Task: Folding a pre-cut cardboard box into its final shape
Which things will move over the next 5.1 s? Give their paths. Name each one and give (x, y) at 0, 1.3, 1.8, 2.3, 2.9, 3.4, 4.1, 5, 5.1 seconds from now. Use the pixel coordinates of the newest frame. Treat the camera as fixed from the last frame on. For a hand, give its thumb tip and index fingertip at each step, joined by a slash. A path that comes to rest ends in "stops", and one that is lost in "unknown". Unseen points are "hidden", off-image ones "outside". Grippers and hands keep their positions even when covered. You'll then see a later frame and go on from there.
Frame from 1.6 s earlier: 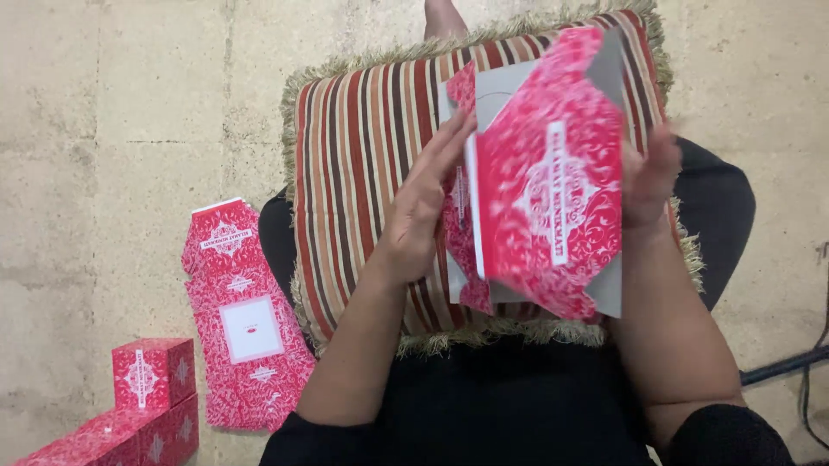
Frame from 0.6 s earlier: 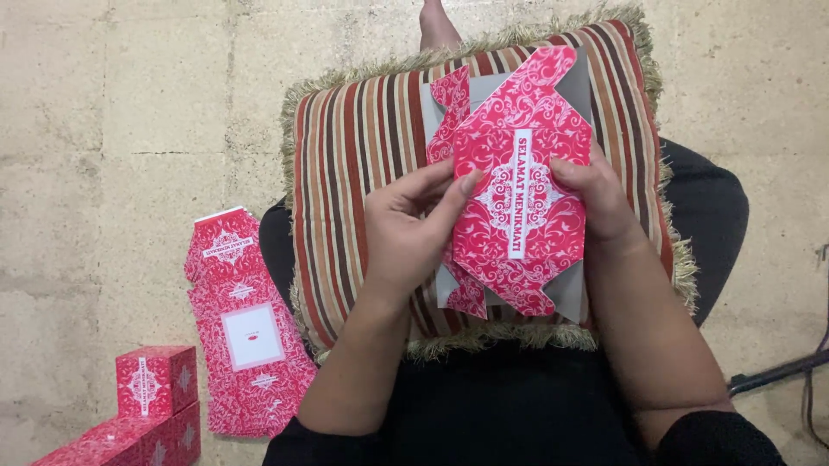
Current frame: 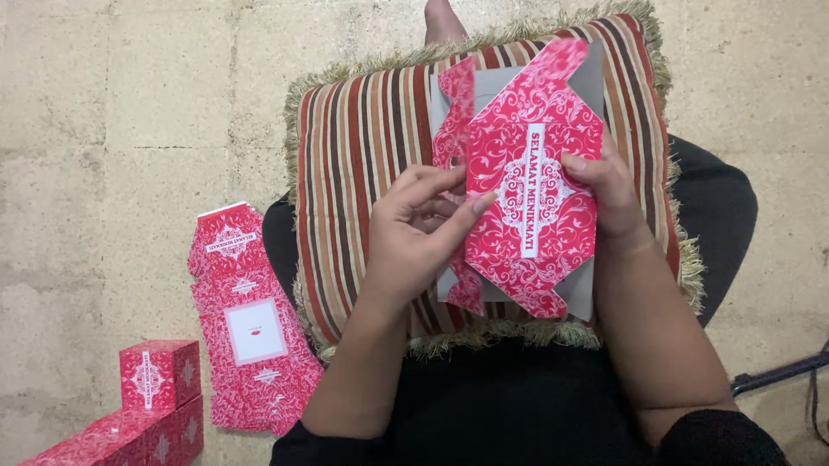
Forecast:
pink patterned cardboard box blank: (523, 184) (519, 187) (520, 186) (521, 185) (526, 183) (519, 184) (487, 187) (483, 212) (491, 214)
left hand: (486, 200)/(470, 167) (486, 240)/(478, 254) (484, 247)/(470, 265) (480, 247)/(467, 265) (460, 227)/(466, 256) (467, 211)/(419, 178) (426, 206)/(404, 151) (418, 214)/(401, 157) (406, 205)/(389, 154)
right hand: (566, 157)/(556, 121) (562, 158)/(563, 113) (563, 158)/(563, 104) (567, 156)/(565, 110) (572, 156)/(565, 115) (592, 151)/(586, 142) (462, 289)/(513, 121) (500, 213)/(535, 131) (566, 212)/(581, 146)

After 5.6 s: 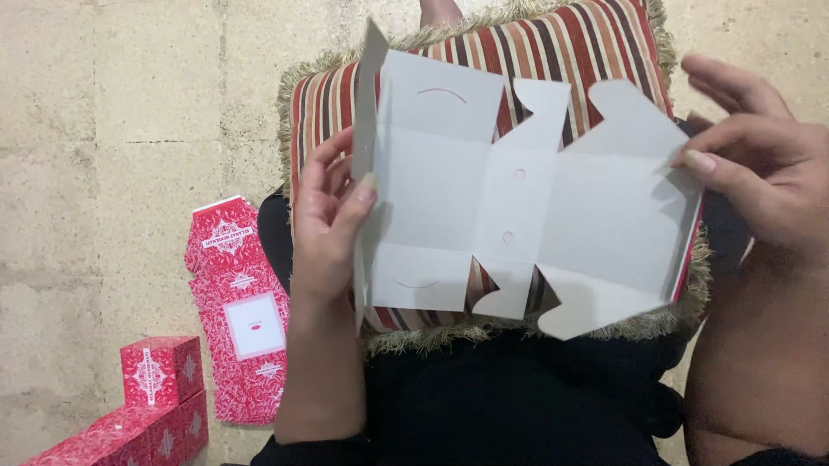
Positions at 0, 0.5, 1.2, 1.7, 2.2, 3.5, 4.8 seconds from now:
pink patterned cardboard box blank: (512, 201) (521, 194) (534, 183) (533, 175) (541, 170) (542, 170) (531, 174)
left hand: (369, 184)/(350, 135) (373, 197)/(347, 163) (401, 334)/(414, 256) (419, 256)/(393, 218) (417, 240)/(381, 265) (426, 237)/(425, 262) (424, 229)/(430, 241)
right hand: (693, 155)/(682, 152) (678, 156)/(675, 138) (631, 173)/(652, 128) (576, 224)/(590, 165) (448, 301)/(432, 247) (437, 310)/(440, 218) (512, 295)/(489, 245)

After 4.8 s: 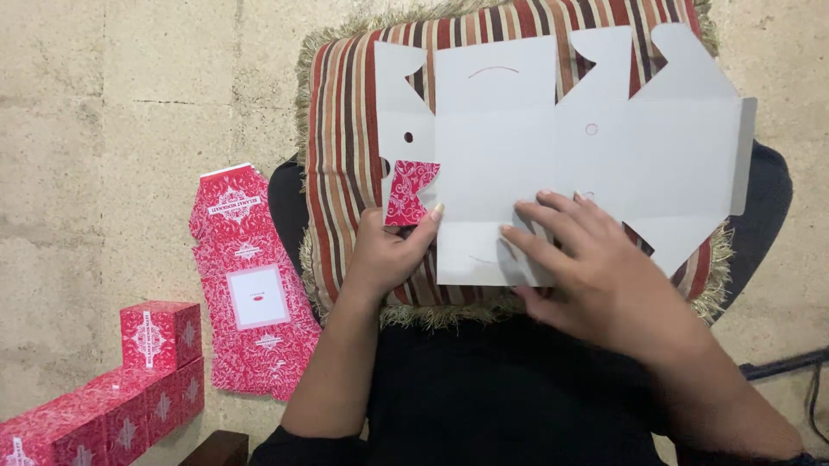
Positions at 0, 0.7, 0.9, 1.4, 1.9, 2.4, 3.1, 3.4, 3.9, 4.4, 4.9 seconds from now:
pink patterned cardboard box blank: (557, 160) (554, 141) (556, 138) (555, 135) (547, 138) (531, 156) (529, 149) (518, 153) (502, 155) (493, 156) (555, 150)
left hand: (438, 210)/(443, 223) (443, 212)/(438, 244) (445, 201)/(440, 239) (450, 199)/(445, 230) (445, 196)/(442, 242) (421, 193)/(431, 220) (442, 197)/(443, 237) (438, 197)/(445, 222) (472, 217)/(462, 241) (469, 222)/(462, 246) (361, 237)/(382, 181)
right hand: (524, 285)/(505, 232) (531, 183)/(546, 151) (526, 183)/(536, 157) (505, 216)/(522, 158) (497, 243)/(511, 169) (476, 272)/(488, 193) (487, 264)/(489, 184) (471, 263)/(480, 184) (457, 275)/(485, 175) (448, 281)/(489, 178) (515, 274)/(563, 157)

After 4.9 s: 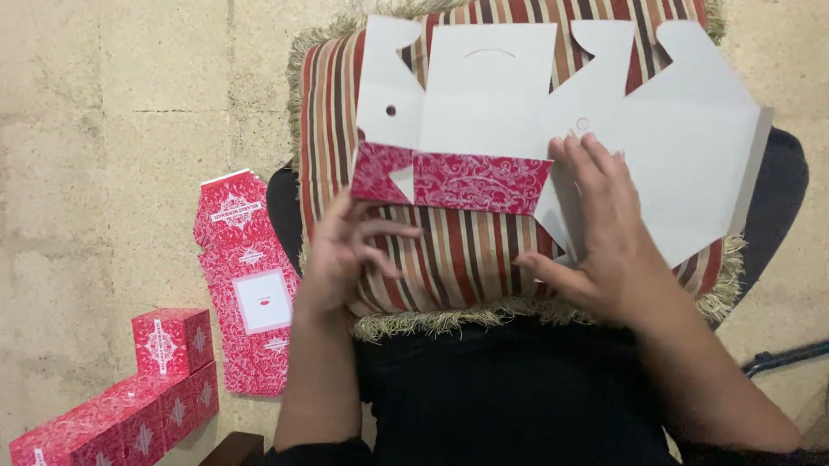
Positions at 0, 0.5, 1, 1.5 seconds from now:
pink patterned cardboard box blank: (551, 140) (564, 138) (586, 133) (584, 138)
left hand: (359, 237)/(377, 179) (423, 135)/(364, 27) (463, 196)/(431, 168) (458, 166)/(440, 171)
right hand: (516, 267)/(559, 146) (593, 200)/(574, 138) (595, 140)/(621, 44) (585, 122)/(590, 39)

